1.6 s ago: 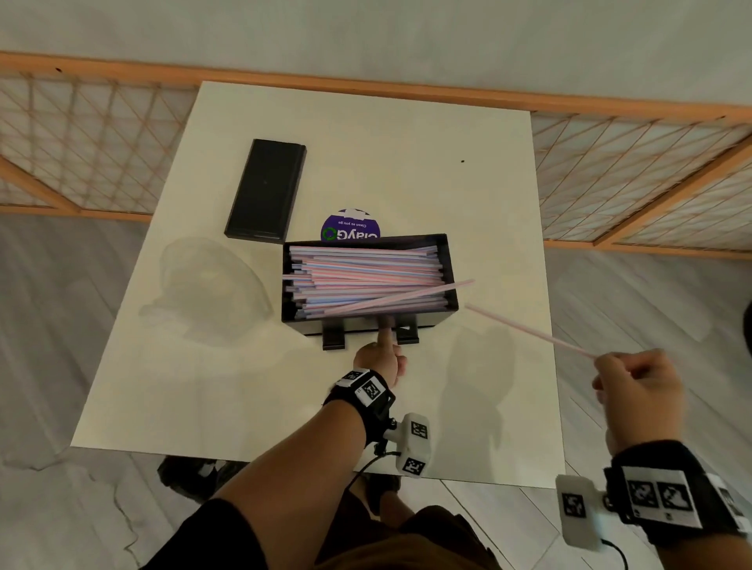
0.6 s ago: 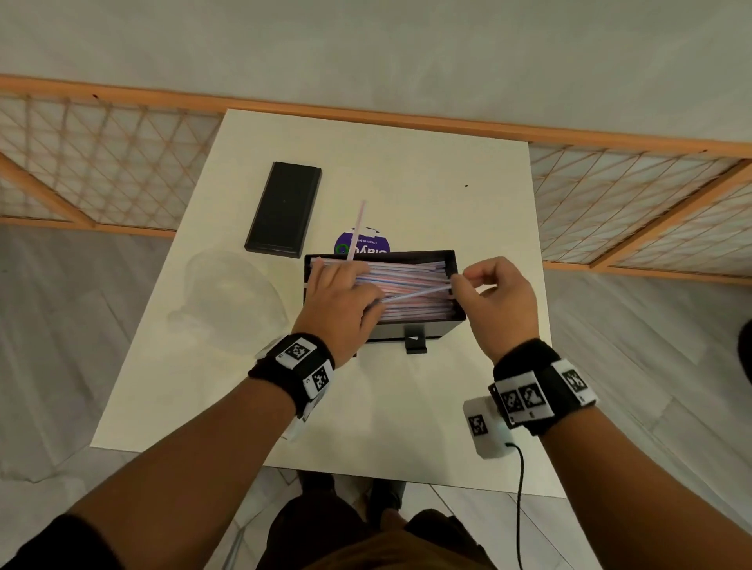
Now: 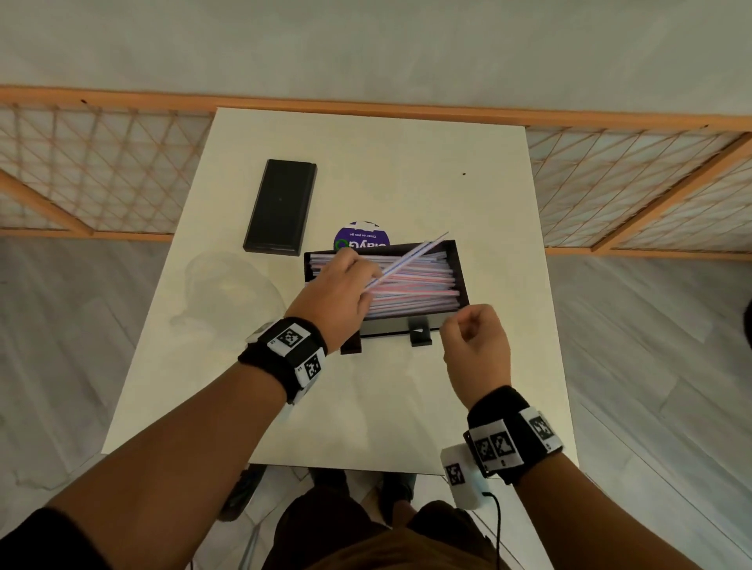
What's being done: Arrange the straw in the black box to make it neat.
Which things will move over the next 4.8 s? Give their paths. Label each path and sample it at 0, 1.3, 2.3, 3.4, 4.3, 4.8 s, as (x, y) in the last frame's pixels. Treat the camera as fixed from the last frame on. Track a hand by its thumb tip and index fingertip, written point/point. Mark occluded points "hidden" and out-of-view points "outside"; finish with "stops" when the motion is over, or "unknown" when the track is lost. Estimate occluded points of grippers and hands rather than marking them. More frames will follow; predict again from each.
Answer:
black rectangular box: (387, 290) (389, 289) (392, 291) (380, 310) (388, 319) (384, 318)
bunch of pastel straws: (397, 286) (390, 285) (389, 286) (377, 306) (383, 315) (388, 313)
left hand: (371, 291)/(376, 274) (362, 328)/(348, 278) (369, 329)/(325, 248) (362, 332)/(347, 286) (369, 335)/(339, 270) (384, 305)/(327, 279)
right hand: (449, 325)/(452, 323) (415, 331)/(412, 342) (495, 288)/(497, 289) (393, 334)/(396, 306) (396, 321)/(395, 277) (405, 322)/(418, 311)

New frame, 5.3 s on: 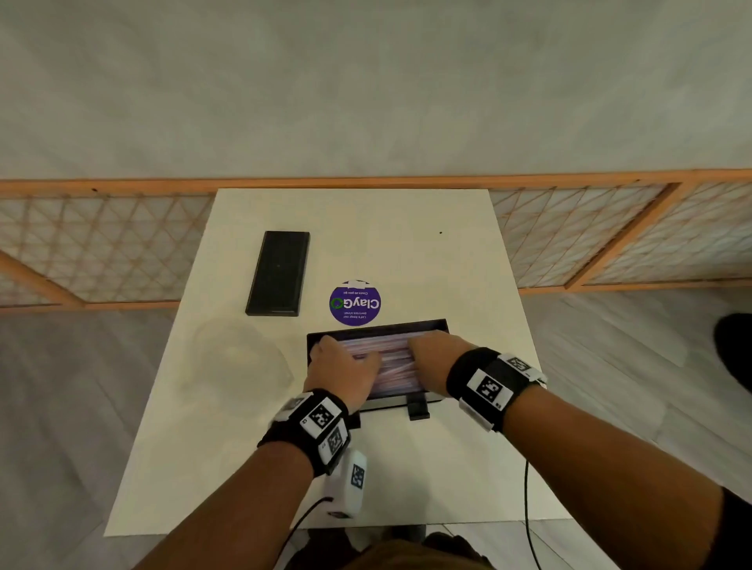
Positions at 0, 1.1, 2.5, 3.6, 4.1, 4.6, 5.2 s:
bunch of pastel straws: (387, 363) (378, 362) (388, 370) (386, 361) (385, 362) (380, 363) (368, 365)
left hand: (376, 353)/(338, 347) (379, 387)/(361, 344) (379, 386)/(353, 341) (371, 383)/(349, 352) (350, 353)/(342, 358) (344, 367)/(342, 353) (315, 355)/(310, 347)
right hand: (415, 366)/(415, 361) (400, 363)/(404, 356) (361, 372)/(380, 367) (429, 382)/(427, 381) (421, 356)/(425, 358) (415, 354)/(410, 352) (412, 363)/(414, 360)

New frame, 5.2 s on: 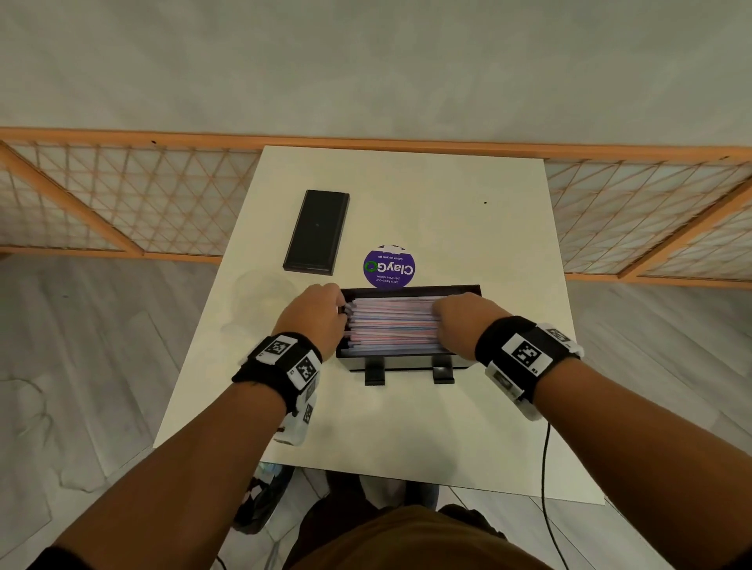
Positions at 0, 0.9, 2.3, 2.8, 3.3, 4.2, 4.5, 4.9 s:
bunch of pastel straws: (396, 324) (355, 337) (403, 323) stops
pair of pale straws: hidden hidden hidden hidden hidden (430, 368) (418, 367) (411, 373)
left hand: (345, 309)/(341, 302) (328, 312)/(332, 301) (367, 310)/(358, 312) (364, 320)/(362, 319) (361, 344)/(352, 323) (361, 342)/(351, 331) stops
right hand: (440, 327)/(443, 326) (367, 348)/(345, 328) (441, 323)/(441, 305) (453, 323)/(448, 322) (464, 387)/(453, 376) (429, 376)/(439, 371) (419, 370)/(421, 377) (403, 371)/(414, 373)

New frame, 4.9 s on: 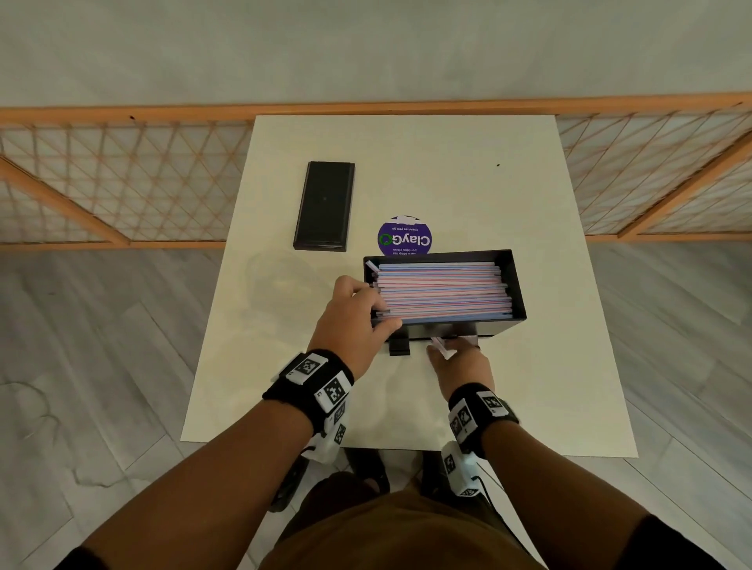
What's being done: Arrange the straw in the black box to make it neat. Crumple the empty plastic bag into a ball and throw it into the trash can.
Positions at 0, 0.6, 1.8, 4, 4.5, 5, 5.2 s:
pair of pale straws: (441, 346) (436, 353) (447, 296) hidden hidden hidden hidden
clear empty plastic bag: (283, 289) (283, 289) (283, 289) (283, 289) (307, 319) (336, 355) (344, 360)
left hand: (396, 319)/(382, 310) (395, 318)/(381, 313) (390, 298)/(389, 266) (297, 343)/(283, 314) (286, 361)/(285, 354) unknown
right hand: (432, 344)/(442, 346) (444, 376)/(449, 388) (499, 282)/(514, 280) unknown

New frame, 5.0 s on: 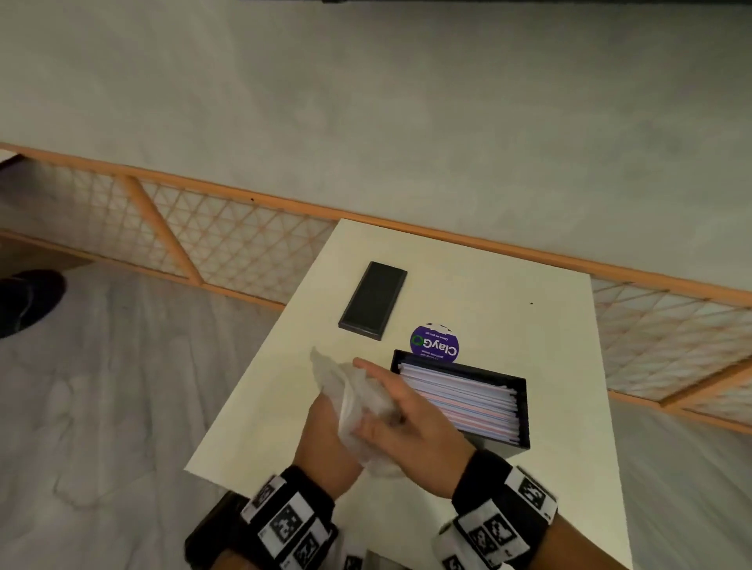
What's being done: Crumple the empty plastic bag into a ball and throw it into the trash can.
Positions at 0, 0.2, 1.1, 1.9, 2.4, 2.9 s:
clear empty plastic bag: (358, 409) (361, 419) (418, 403) (229, 499) (164, 532) (214, 523)
right hand: (353, 419)/(353, 363) (369, 413)/(357, 396) (417, 354)/(379, 354) (289, 442)/(275, 442) (288, 462)/(287, 449) (315, 496)/(340, 469)

